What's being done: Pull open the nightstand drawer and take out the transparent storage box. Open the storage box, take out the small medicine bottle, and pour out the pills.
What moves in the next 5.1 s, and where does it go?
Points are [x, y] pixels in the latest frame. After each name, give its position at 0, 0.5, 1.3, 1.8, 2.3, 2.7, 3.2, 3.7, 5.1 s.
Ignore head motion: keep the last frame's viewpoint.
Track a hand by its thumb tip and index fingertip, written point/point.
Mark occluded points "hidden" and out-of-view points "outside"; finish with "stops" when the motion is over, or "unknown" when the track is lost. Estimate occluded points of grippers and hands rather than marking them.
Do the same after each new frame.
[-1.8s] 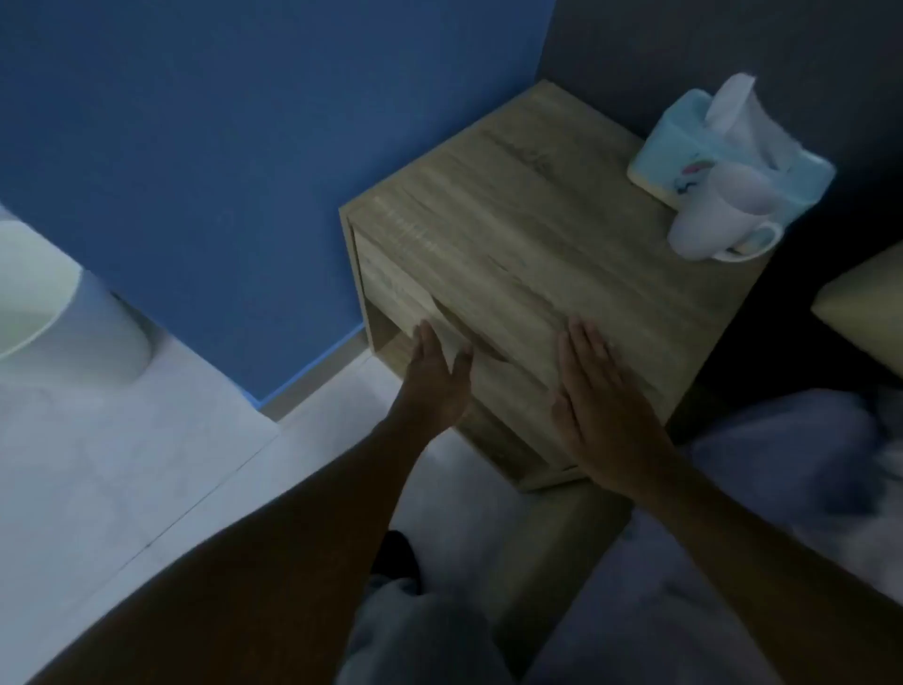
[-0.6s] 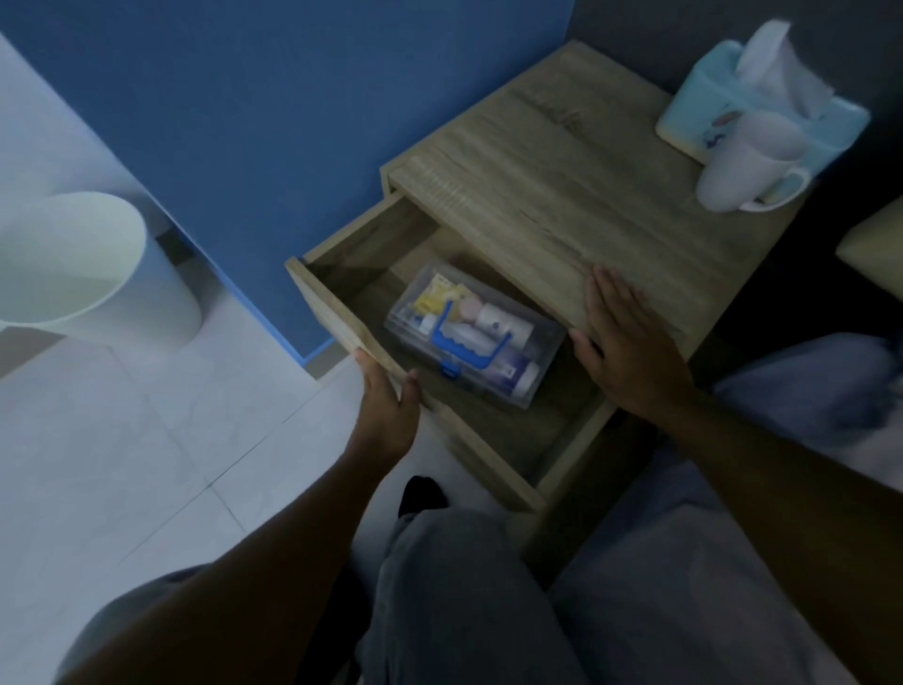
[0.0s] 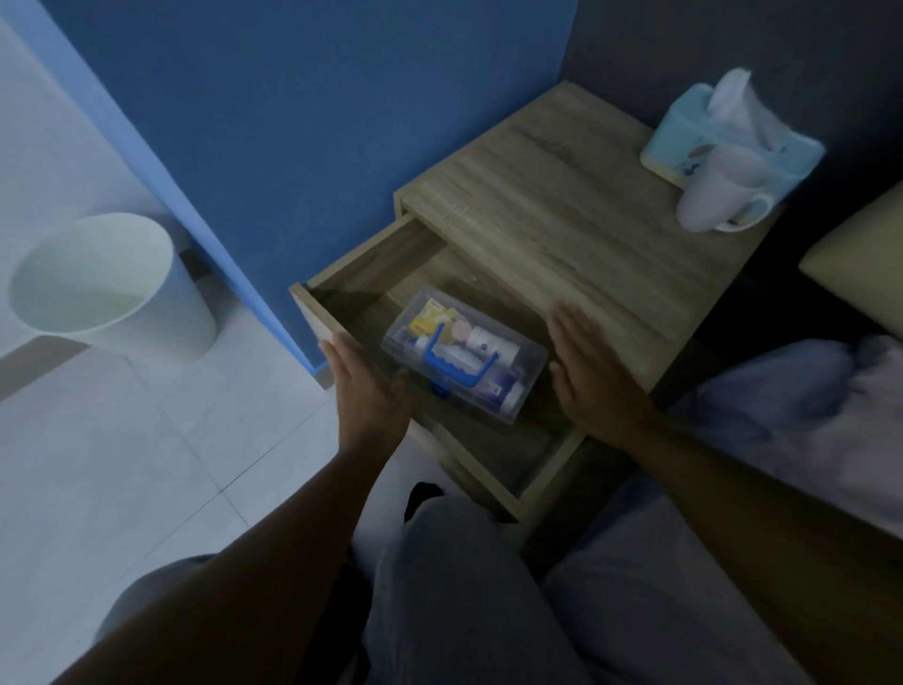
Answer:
transparent storage box with blue handle: [464, 354] [464, 346] [488, 291] [551, 201] [567, 195] [563, 188] [560, 185] [578, 182] [554, 172]
pink bottle cap: [460, 329] [460, 329] [460, 329] [460, 329] [460, 329] [460, 329] [460, 329] [460, 329] [561, 153]
left hand: [410, 364]/[346, 320] [437, 322]/[414, 302] [430, 221]/[400, 232] [500, 132]/[470, 141] [495, 145]/[469, 145] [541, 205]/[518, 220] [519, 238]/[517, 223] [517, 214]/[509, 160] [521, 220]/[512, 179]
right hand: [554, 365]/[556, 317] [487, 367]/[536, 321] [539, 297]/[557, 303] [608, 211]/[635, 230] [624, 213]/[659, 209] [577, 246]/[633, 173] [571, 269]/[634, 175] [654, 147]/[683, 99] [556, 177]/[560, 160]

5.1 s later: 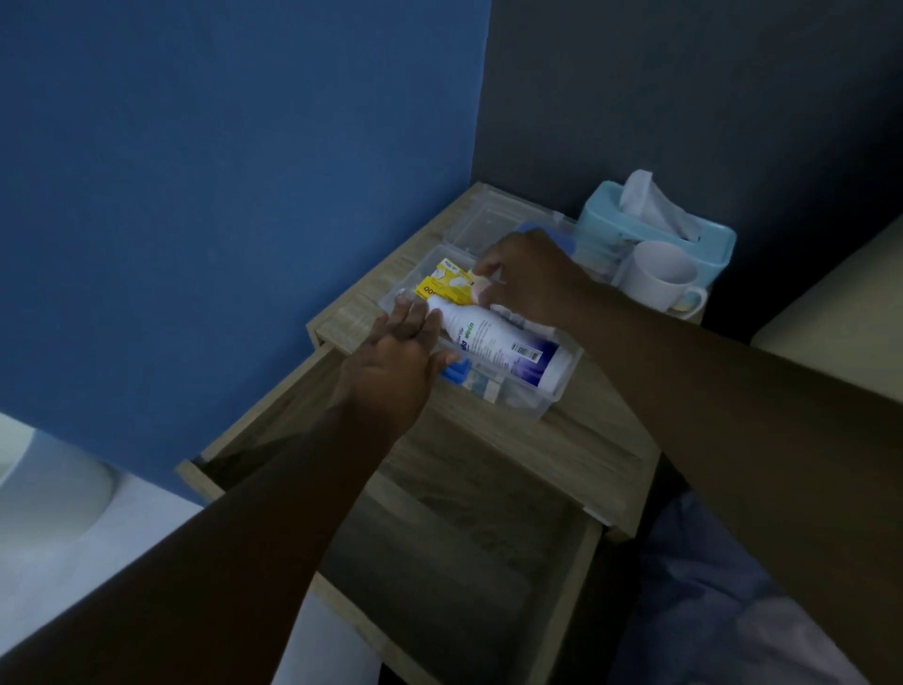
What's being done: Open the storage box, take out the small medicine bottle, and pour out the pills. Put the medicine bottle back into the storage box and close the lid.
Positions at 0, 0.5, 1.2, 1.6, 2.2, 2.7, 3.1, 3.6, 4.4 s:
small clear medicine bottle: hidden [500, 280] [579, 343] [603, 364] [652, 416] [573, 412] [584, 428] [578, 411] [574, 413]
pink bottle cap: [481, 288] [489, 280] [597, 344] [633, 370] [690, 419] [627, 417] [699, 397] [630, 431] [621, 438]
left hand: [451, 351]/[435, 304] [449, 354]/[432, 306] [434, 346]/[403, 288] [599, 349]/[626, 365] [640, 390]/[705, 442] [582, 407]/[601, 417] [579, 416]/[582, 407] [591, 420]/[580, 393] [559, 470]/[542, 412]
right hand: [483, 295]/[483, 275] [489, 293]/[488, 263] [579, 372]/[574, 326] [627, 379]/[608, 344] [691, 429]/[666, 369] [636, 448]/[609, 387] [682, 414]/[697, 390] [626, 434]/[624, 423] [635, 454]/[637, 412]

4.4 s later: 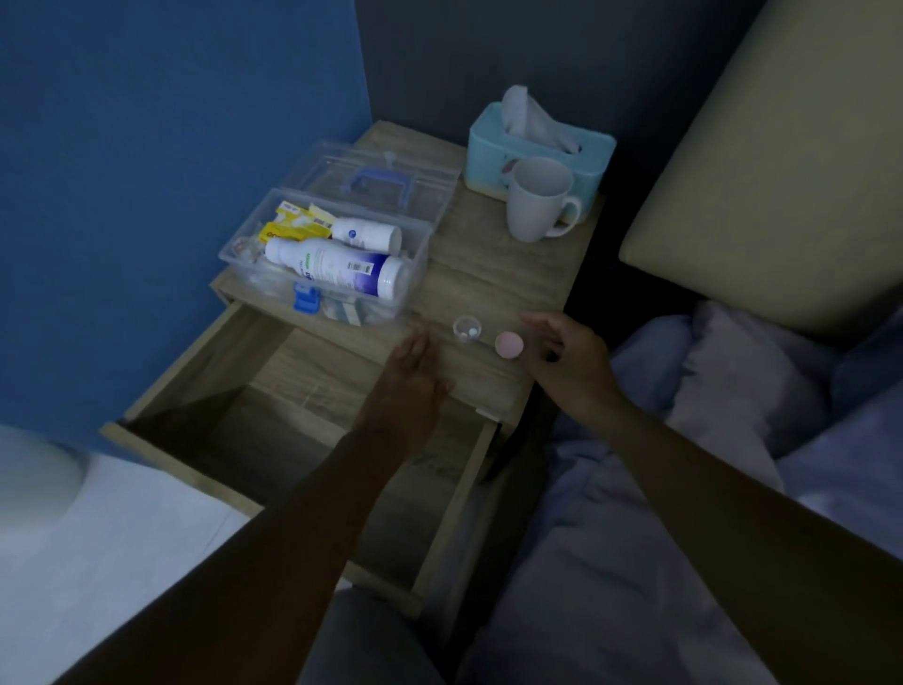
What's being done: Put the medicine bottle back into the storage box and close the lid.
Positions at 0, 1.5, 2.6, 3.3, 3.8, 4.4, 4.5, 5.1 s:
transparent storage box with blue handle: [330, 254] [330, 254] [319, 251] stops
white mug: [539, 199] [498, 246] [489, 268] stops
left hand: [450, 378]/[434, 331] [454, 380]/[441, 330] [270, 333]/[252, 269] [273, 311]/[258, 247] [246, 291]/[219, 199] [298, 325]/[271, 231] [300, 318]/[271, 233] [291, 283]/[271, 221]
right hand: [519, 356]/[520, 319] [480, 273]/[524, 179] [453, 182]/[463, 150] [434, 82]/[475, 98] [362, 272]/[366, 222] [371, 293]/[371, 248] stops

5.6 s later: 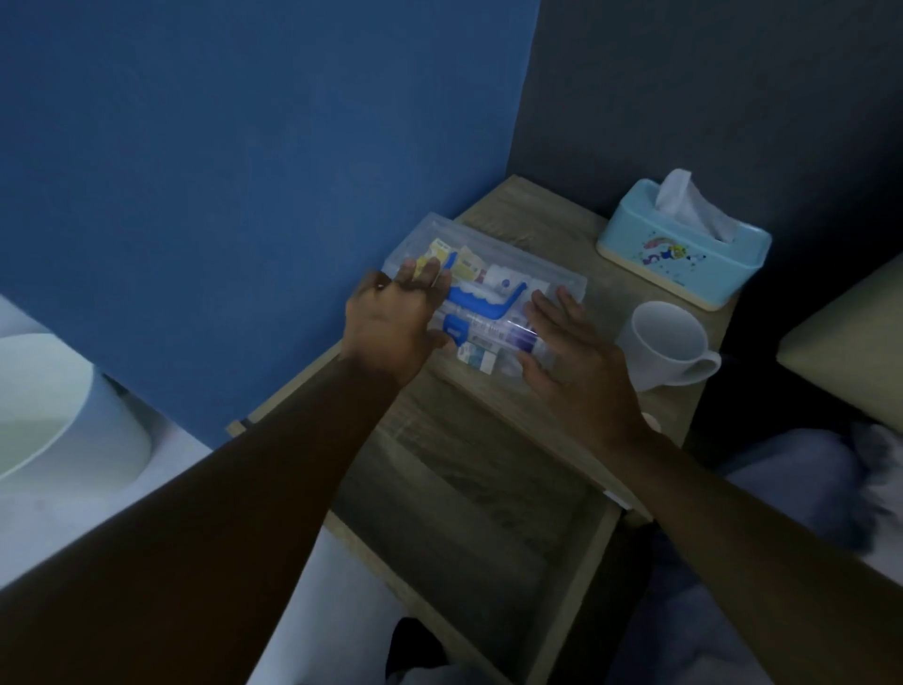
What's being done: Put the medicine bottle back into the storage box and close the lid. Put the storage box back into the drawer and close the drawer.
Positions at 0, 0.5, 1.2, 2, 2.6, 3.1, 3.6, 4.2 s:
wooden nightstand drawer: [440, 506] [440, 506] [440, 506] [440, 506] [440, 506] [440, 506] [429, 476] [459, 435]
transparent storage box with blue handle: [484, 297] [488, 291] [491, 370] [451, 523] [448, 498] [440, 527] [440, 527] hidden
left hand: [451, 328]/[444, 265] [448, 316]/[438, 255] [400, 296]/[380, 306] [390, 437]/[379, 436] [387, 443]/[375, 419] [363, 533]/[278, 474] [384, 496]/[370, 472] [451, 414]/[435, 401]
right hand: [526, 349]/[534, 306] [540, 314]/[560, 282] [557, 357]/[589, 345] [502, 519]/[536, 496] [510, 511]/[523, 477] [578, 498]/[566, 448] [590, 489]/[577, 447] [596, 487]/[579, 444]

